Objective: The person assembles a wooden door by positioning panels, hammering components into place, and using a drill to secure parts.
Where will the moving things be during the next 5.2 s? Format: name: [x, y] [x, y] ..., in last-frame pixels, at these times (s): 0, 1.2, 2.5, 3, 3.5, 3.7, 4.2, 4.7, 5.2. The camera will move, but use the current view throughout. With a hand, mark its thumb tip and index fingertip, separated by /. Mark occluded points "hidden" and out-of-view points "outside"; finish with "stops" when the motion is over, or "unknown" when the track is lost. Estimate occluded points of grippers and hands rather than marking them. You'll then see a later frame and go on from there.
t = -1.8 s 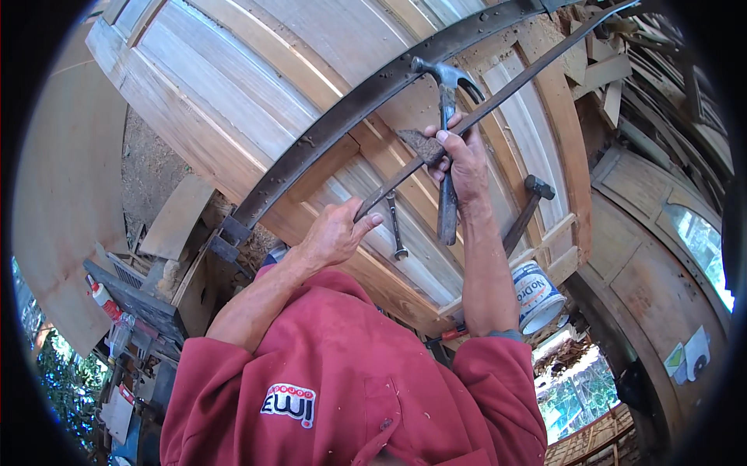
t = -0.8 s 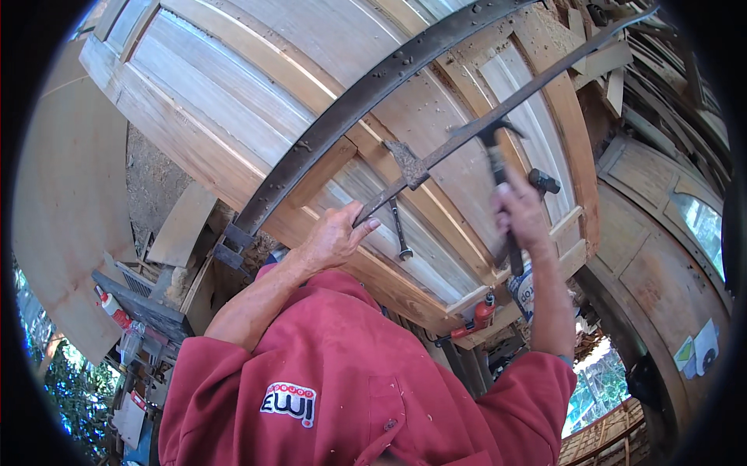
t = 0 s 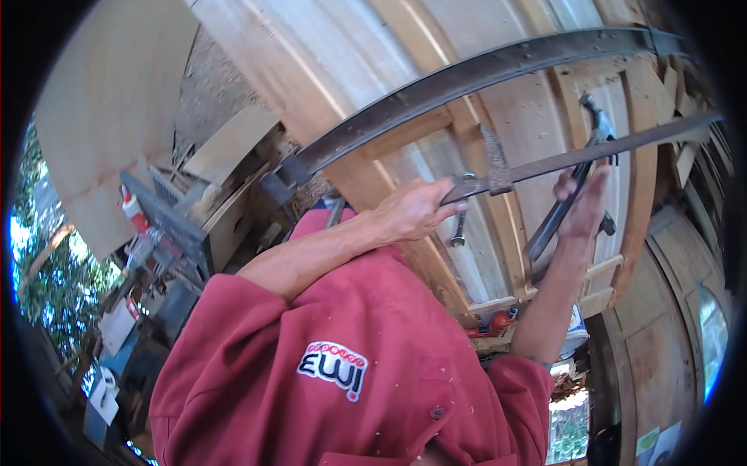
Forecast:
thin rusty bar clamp with sliding jaw: [560, 161] [531, 158] [552, 151] [549, 163] [555, 154] [559, 143] [576, 178] [567, 189] [554, 209]
claw hammer: [580, 175] [581, 131] [542, 206] [556, 199] [539, 192] [518, 176] [533, 213] [529, 250] [486, 275]
left hand: [463, 207]/[445, 200] [358, 187]/[341, 206] [357, 188]/[346, 211] [357, 191]/[342, 213] [355, 190]/[344, 202] [355, 183]/[344, 202] [351, 195]/[348, 212] [352, 201]/[343, 199] [361, 228]/[353, 215]
right hand: [592, 164]/[597, 143] [568, 129]/[583, 125] [562, 207]/[561, 185] [548, 205]/[548, 183] [535, 192]/[551, 169] [498, 158]/[515, 150] [531, 195]/[537, 188] [532, 217]/[547, 223] [477, 263]/[498, 260]

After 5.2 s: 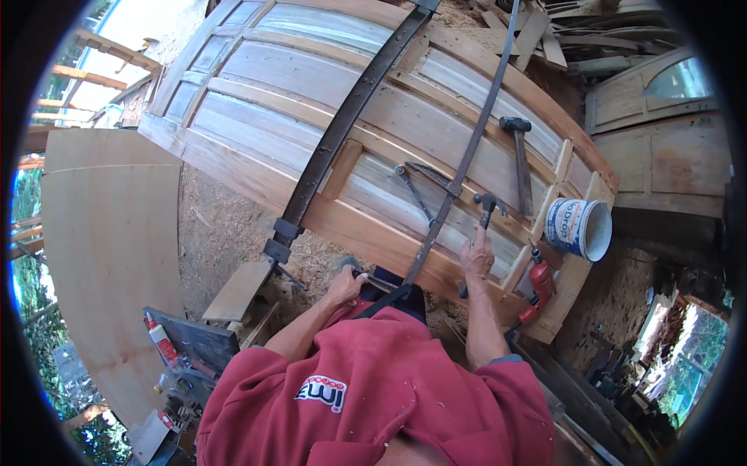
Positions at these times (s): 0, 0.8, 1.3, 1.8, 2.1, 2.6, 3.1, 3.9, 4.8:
thin rusty bar clamp with sliding jaw: [473, 147] [466, 167] stops
claw hammer: [480, 235] [483, 255] stops
left hand: [364, 275]/[354, 273] [290, 266]/[282, 266] [288, 234]/[279, 233] [298, 141]/[302, 123] [328, 138]/[336, 116] [328, 136]/[332, 114] [326, 139]/[330, 116] [363, 90]/[365, 81] [361, 90]/[368, 80]
right hand: [469, 238]/[480, 221] [375, 309]/[378, 300] [365, 292]/[369, 289] [374, 211]/[383, 206] [381, 218]/[389, 214] [382, 218]/[391, 212] [378, 223]/[386, 218] [384, 223]/[393, 218] [384, 224]/[392, 218]

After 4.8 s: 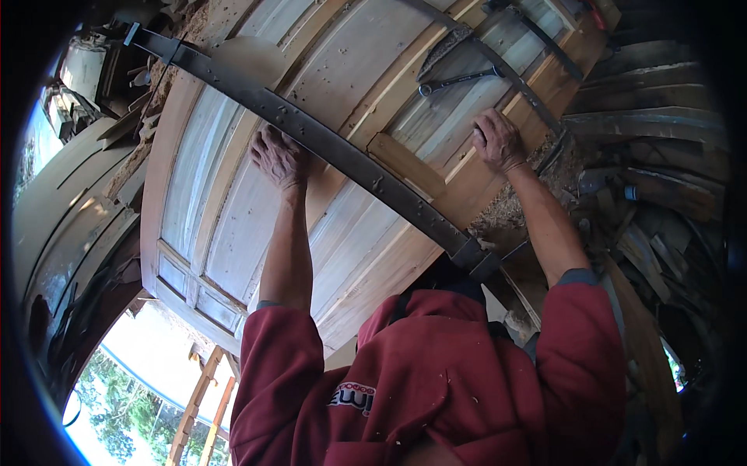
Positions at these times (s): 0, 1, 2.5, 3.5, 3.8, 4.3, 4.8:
thin rusty bar clamp with sliding jaw: [490, 56] [490, 56] [490, 56] [490, 56] [490, 56] [490, 56] [418, 15]
heavy steel sash clamp with screw handle: [327, 144] [338, 147] [339, 150] [333, 116] [329, 131] [330, 114] [330, 114]
left hand: [288, 132]/[273, 123] [489, 280]/[500, 250] [493, 256]/[487, 252] [501, 257]/[496, 248] [451, 225]/[448, 210] [340, 184]/[312, 171] [343, 188]/[316, 176]
right hand: [480, 134]/[478, 122] [539, 227]/[535, 221] [474, 265]/[460, 273] [467, 267]/[458, 276] [488, 274]/[486, 268] [516, 211]/[527, 199] [551, 122]/[558, 100]

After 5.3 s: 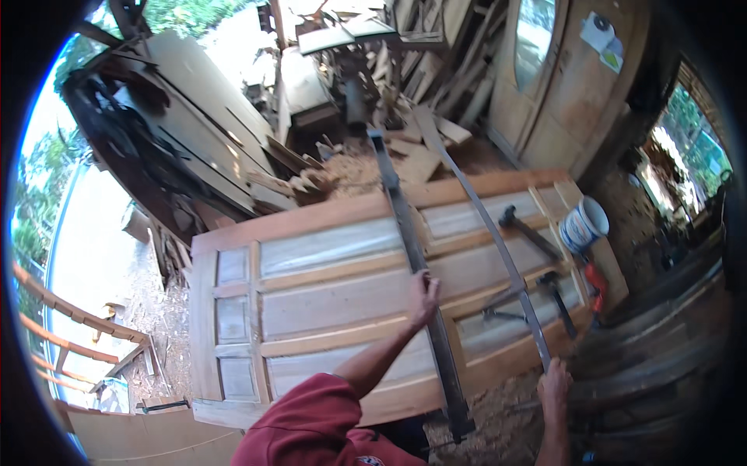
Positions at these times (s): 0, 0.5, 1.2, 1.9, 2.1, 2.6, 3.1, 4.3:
thin rusty bar clamp with sliding jaw: [502, 247] [482, 267] [427, 293] [404, 264] [428, 353] [430, 436] [470, 387] [492, 389]
left hand: [442, 284]/[433, 276] [499, 280]/[496, 279] [481, 236]/[477, 247] [389, 337]/[376, 340] [412, 401]/[401, 400] [419, 443]/[417, 431] [461, 397]/[461, 388] [439, 344]/[458, 321]
right hand: [552, 376]/[556, 370] [491, 439]/[511, 429] [396, 451]/[413, 437] [490, 463]/[522, 451] [531, 453]/[563, 439] [497, 455]/[502, 452] [529, 451]/[543, 449] [525, 465]/outside

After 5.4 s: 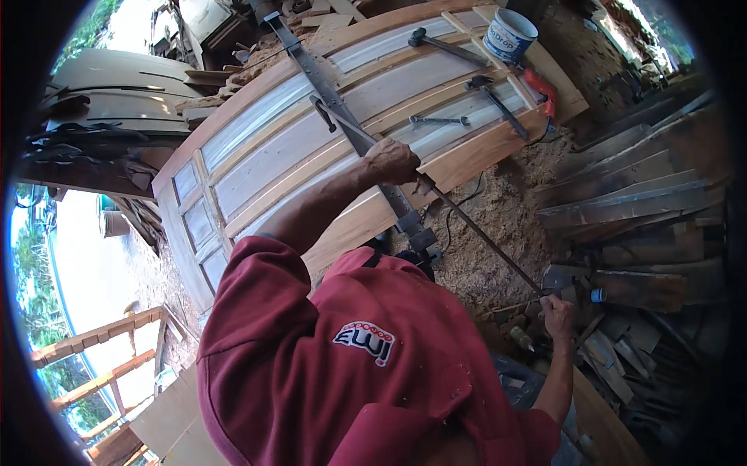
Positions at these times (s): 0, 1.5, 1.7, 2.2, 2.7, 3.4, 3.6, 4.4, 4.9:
thin rusty bar clamp with sliding jaw: [432, 189] [442, 215] [447, 214] [437, 212] [419, 210] [436, 219] [433, 215] [461, 220] [455, 214]
claw hammer: [498, 104] [498, 104] [498, 104] [498, 104] [498, 104] [527, 154] [529, 271] [541, 278] [483, 303]
left hand: [412, 178]/[404, 168] [457, 234]/[455, 222] [437, 219]/[434, 209] [426, 211]/[417, 204] [425, 219]/[416, 218] [432, 220]/[423, 215] [430, 215]/[421, 210] [404, 187]/[396, 182] [407, 185]/[406, 185]
right hand: [544, 296]/[548, 301] [529, 285]/[534, 288] [527, 286]/[532, 288] [511, 280]/[516, 280] [450, 142]/[454, 128] [510, 174]/[515, 185] [519, 268]/[521, 275] [534, 263]/[539, 271] [481, 304]/[476, 300]

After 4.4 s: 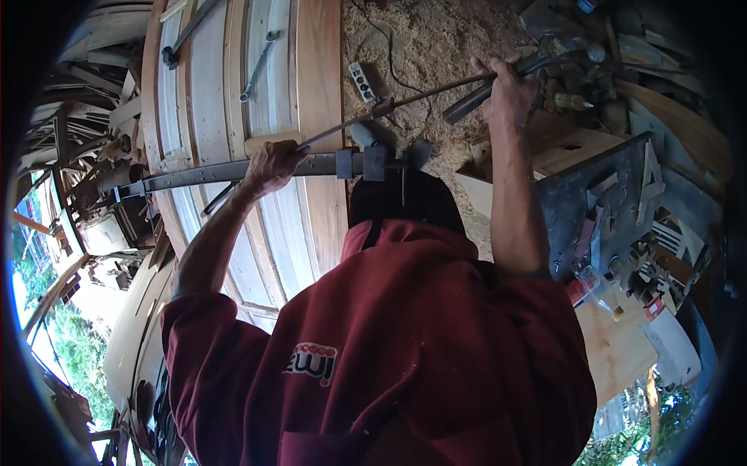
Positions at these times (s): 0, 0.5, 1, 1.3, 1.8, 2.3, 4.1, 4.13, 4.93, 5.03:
thin rusty bar clamp with sliding jaw: [373, 114] [370, 107] [369, 121] [367, 129] [362, 131] [337, 152] [325, 149] [324, 149] [334, 144] [327, 149]
claw hammer: [519, 75] [487, 172] [424, 159] [416, 170] [406, 183] [392, 189] [330, 129] [314, 120] [416, 108] [413, 121]
left hand: [305, 154]/[296, 158] [304, 150]/[303, 149] [312, 155]/[301, 158] [316, 158]/[308, 160] [317, 155]/[307, 157] [332, 157]/[321, 159] [223, 186]/[226, 185] [222, 184]/[226, 183] [221, 181]/[223, 186] [219, 182]/[221, 187]
right hand: [495, 59]/[511, 61] [492, 161]/[484, 158] [409, 160]/[408, 162] [402, 168]/[401, 170] [394, 181]/[396, 179] [400, 180]/[401, 166] [370, 149]/[349, 126] [348, 126]/[330, 110] [407, 117]/[420, 121] [408, 125]/[422, 127]

